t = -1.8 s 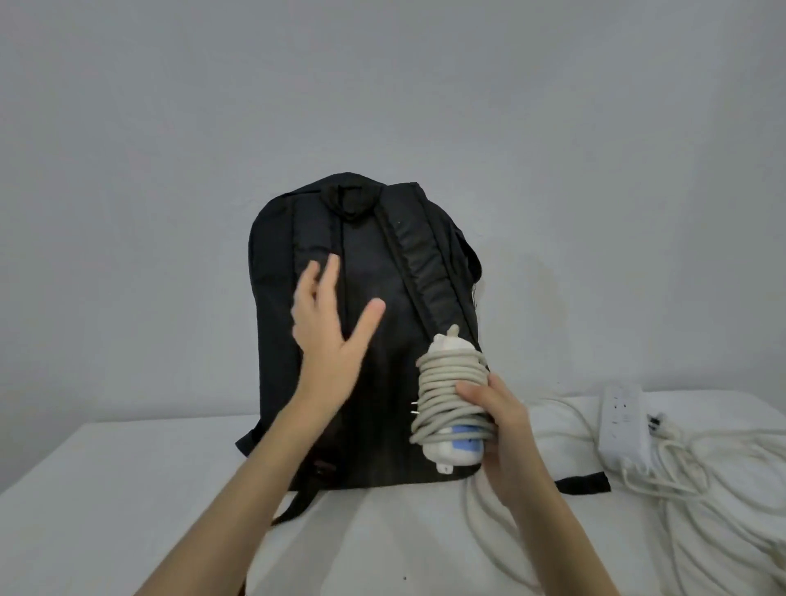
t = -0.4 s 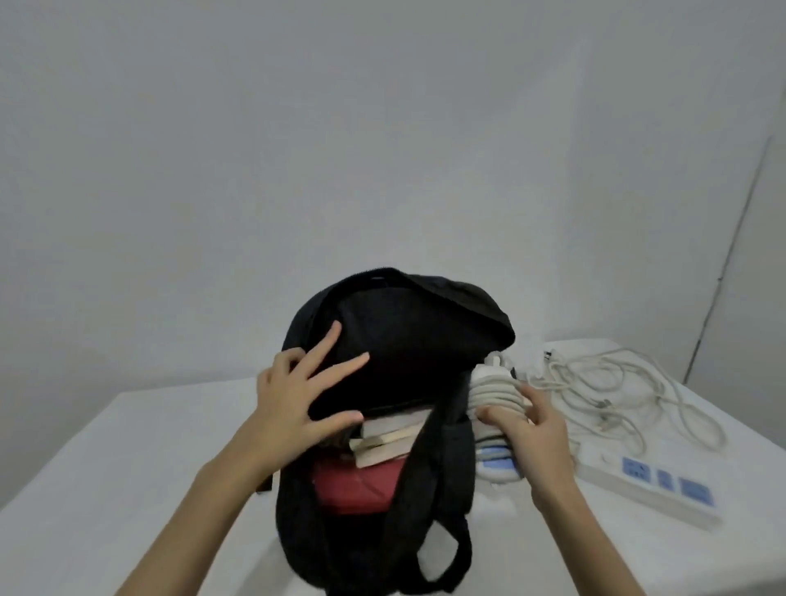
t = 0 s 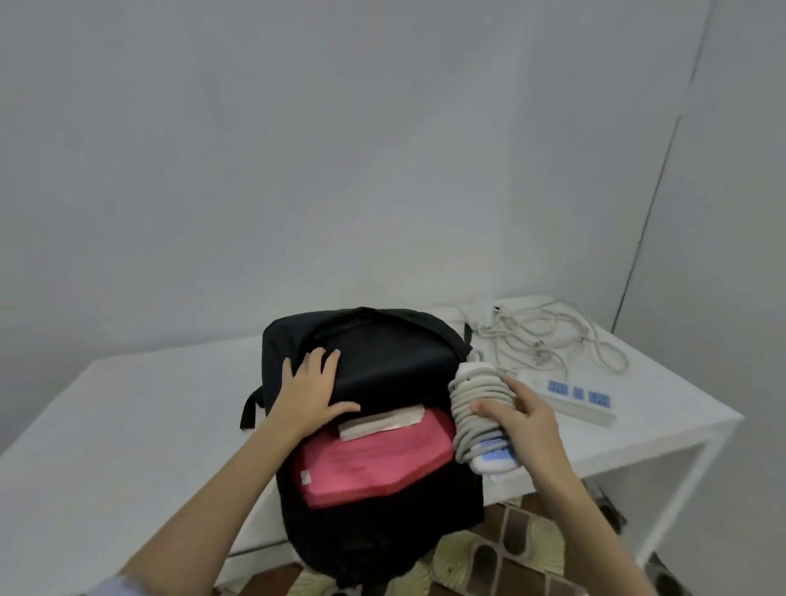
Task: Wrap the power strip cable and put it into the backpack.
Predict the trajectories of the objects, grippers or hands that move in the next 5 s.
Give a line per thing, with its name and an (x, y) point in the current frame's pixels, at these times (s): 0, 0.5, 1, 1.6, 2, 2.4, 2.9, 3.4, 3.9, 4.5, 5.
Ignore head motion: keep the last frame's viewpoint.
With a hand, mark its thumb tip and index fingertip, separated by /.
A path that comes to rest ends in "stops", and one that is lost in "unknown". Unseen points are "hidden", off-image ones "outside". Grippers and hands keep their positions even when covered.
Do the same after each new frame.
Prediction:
black backpack: (372, 436) (383, 419) (388, 372) (373, 383) (345, 383) (329, 411) (327, 416) (253, 404) (214, 394) stops
power strip bundled in its cable: (484, 418) (416, 392) (356, 370) (354, 353) (282, 368) (271, 372) hidden hidden hidden hidden hidden
white power strip with blue sockets and long cable: (569, 398) (569, 398) (569, 398) (569, 398) (569, 398) (569, 398) (569, 398) (569, 398) (569, 398) (560, 400) (464, 303)
left hand: (364, 406)/(334, 350) (353, 313)/(334, 307) (379, 292)/(357, 287) (346, 300)/(330, 302) (336, 303)/(316, 303) (316, 350)/(281, 286) (288, 443)/(271, 411) (199, 450)/(188, 410) (424, 361)/(415, 352) (571, 409)/(568, 365) (484, 294)/(457, 286)
right hand: (467, 406)/(484, 377) (406, 371)/(405, 382) (340, 336)/(343, 338) (351, 342)/(327, 363) (285, 345)/(287, 346) (365, 397)/(351, 377) (360, 397)/(389, 367) (293, 401)/(325, 360) (488, 369)/(483, 359) (595, 337)/(581, 344) (494, 357)/(495, 324)

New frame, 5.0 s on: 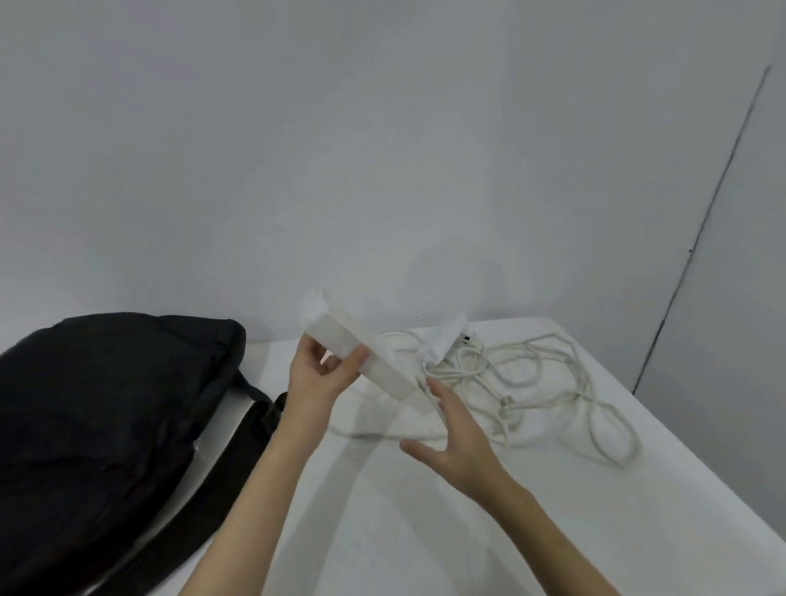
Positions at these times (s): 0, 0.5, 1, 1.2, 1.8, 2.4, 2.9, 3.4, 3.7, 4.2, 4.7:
white power strip with blue sockets and long cable: (362, 353) (175, 277) (165, 273) (105, 248) (179, 257) (165, 266) (287, 384) (198, 286) (145, 282) (213, 343) (208, 381)
left hand: (370, 350)/(350, 328) (146, 254)/(169, 256) (138, 251)/(154, 256) (77, 235)/(87, 233) (184, 292)/(159, 289) (164, 266)/(198, 261) (274, 365)/(322, 365) (176, 255)/(217, 251) (132, 249)/(153, 251) (217, 317)/(219, 298) (209, 310)/(260, 332)
right hand: (402, 439)/(421, 380) (501, 350)/(500, 359) (335, 355)/(340, 359) (325, 235)/(328, 240) (228, 63)/(242, 78) (244, 114)/(265, 117) (330, 265)/(312, 262) (285, 431)/(274, 411) (301, 268)/(300, 279) (427, 288)/(421, 283) (350, 329)/(347, 277)

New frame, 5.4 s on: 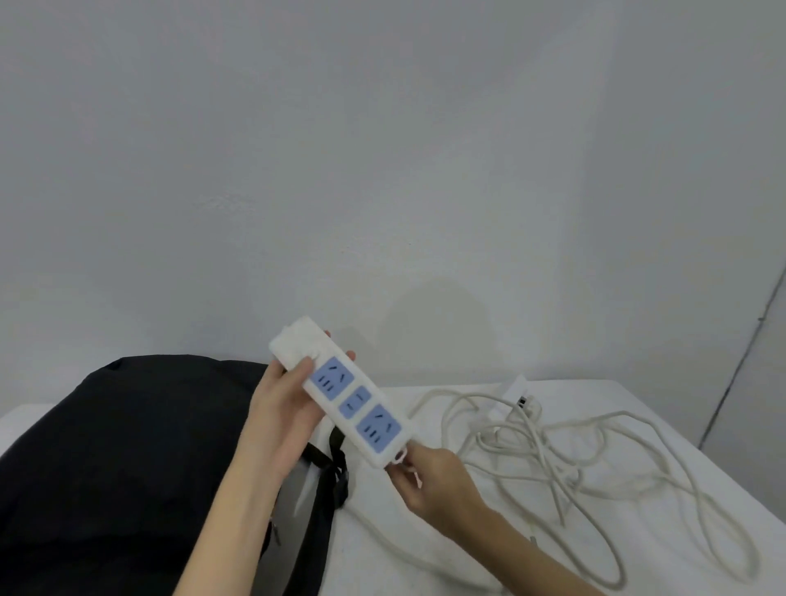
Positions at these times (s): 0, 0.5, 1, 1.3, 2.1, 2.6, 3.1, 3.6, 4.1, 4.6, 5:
white power strip with blue sockets and long cable: (343, 392) (392, 417) (448, 428) (443, 446) (403, 406) (354, 379) (333, 380) (325, 370) (303, 357) (324, 354) (340, 398)
left hand: (319, 357)/(330, 337) (379, 401)/(346, 363) (439, 416)/(403, 380) (433, 416)/(397, 371) (388, 383)/(362, 350) (328, 360)/(303, 350) (310, 364)/(280, 353) (317, 370)/(287, 347) (268, 354)/(247, 347) (287, 354)/(263, 357) (351, 387)/(324, 367)
right hand: (385, 461)/(396, 467) (426, 401)/(419, 405) (444, 363)/(438, 366) (421, 376)/(445, 379) (432, 371)/(432, 381) (401, 443)/(420, 415) (476, 353)/(478, 358) (477, 359)/(477, 383) (479, 423)/(455, 405) (374, 495)/(403, 507) (362, 470)/(391, 488)

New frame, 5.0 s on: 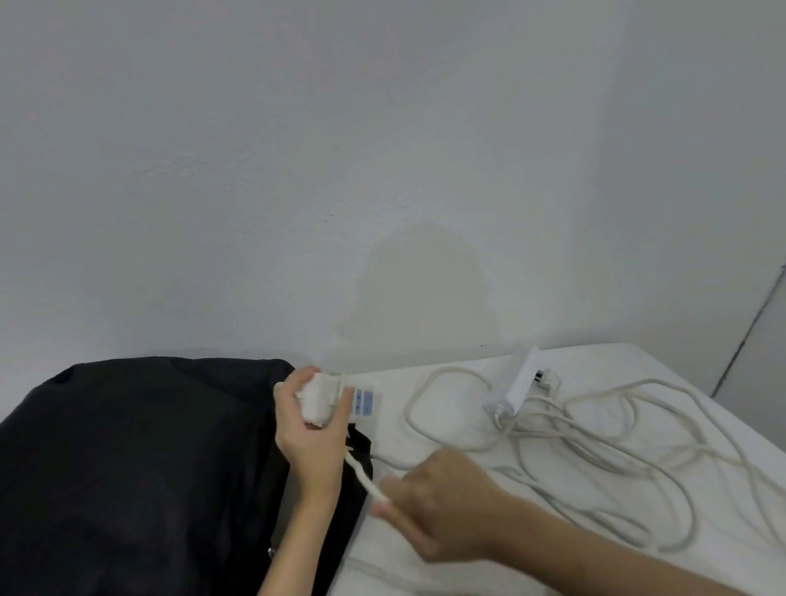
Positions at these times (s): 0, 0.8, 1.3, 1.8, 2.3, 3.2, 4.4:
white power strip with blue sockets and long cable: (338, 401) (364, 376) (351, 369) (328, 357) (357, 369) (409, 390) (384, 405)
left hand: (350, 384)/(315, 366) (367, 371)/(310, 332) (316, 359)/(299, 346) (283, 360)/(262, 359) (355, 360)/(287, 335) (399, 386)/(375, 331) (363, 379)/(367, 351)
right hand: (373, 492)/(409, 504) (407, 308)/(429, 316) (391, 395)/(386, 394) (389, 434)/(389, 408) (385, 376)/(399, 359) (398, 378)/(403, 350) (417, 369)/(428, 374)

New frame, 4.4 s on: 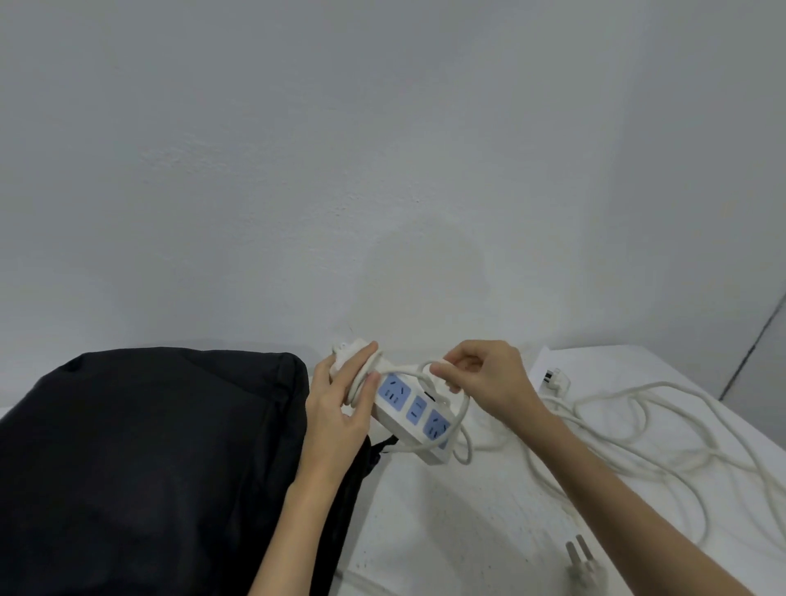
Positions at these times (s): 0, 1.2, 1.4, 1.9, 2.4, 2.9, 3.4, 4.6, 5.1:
white power strip with blue sockets and long cable: (397, 401) (370, 381) (376, 381) (414, 377) (319, 350) (381, 371) (338, 364) (330, 365) (376, 380)
left hand: (376, 374)/(381, 347) (311, 351)/(316, 328) (317, 352)/(318, 330) (348, 346)/(361, 325) (258, 375)/(250, 357) (363, 372)/(359, 347) (333, 366)/(325, 334) (291, 357)/(272, 341) (371, 373)/(364, 344)
right hand: (430, 366)/(441, 371) (539, 358)/(542, 348) (477, 315)/(465, 304) (431, 365)/(433, 366) (388, 426)/(391, 432) (385, 374)/(405, 376) (415, 461)/(415, 446) (349, 472)/(353, 462) (395, 382)/(401, 385)

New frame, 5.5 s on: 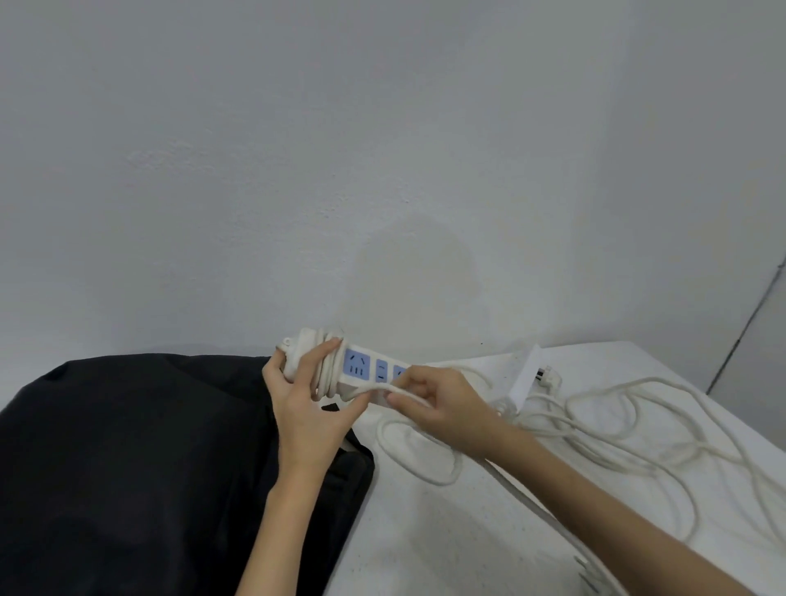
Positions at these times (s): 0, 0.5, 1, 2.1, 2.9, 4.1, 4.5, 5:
white power strip with blue sockets and long cable: (356, 371) (333, 384) (370, 388) (324, 374) (396, 376) (375, 371) (375, 369) (348, 354)
left hand: (372, 394)/(345, 344) (351, 397)/(336, 357) (362, 385)/(339, 343) (336, 379)/(310, 354) (375, 363)/(347, 331) (400, 377)/(340, 344) (390, 373)/(336, 336) (325, 349)/(284, 337)
right hand: (386, 390)/(389, 400) (428, 355)/(404, 399) (520, 292)/(531, 315) (379, 436)/(405, 435) (444, 297)/(461, 309) (410, 344)/(404, 354) (402, 351)/(437, 342) (400, 384)/(398, 403)

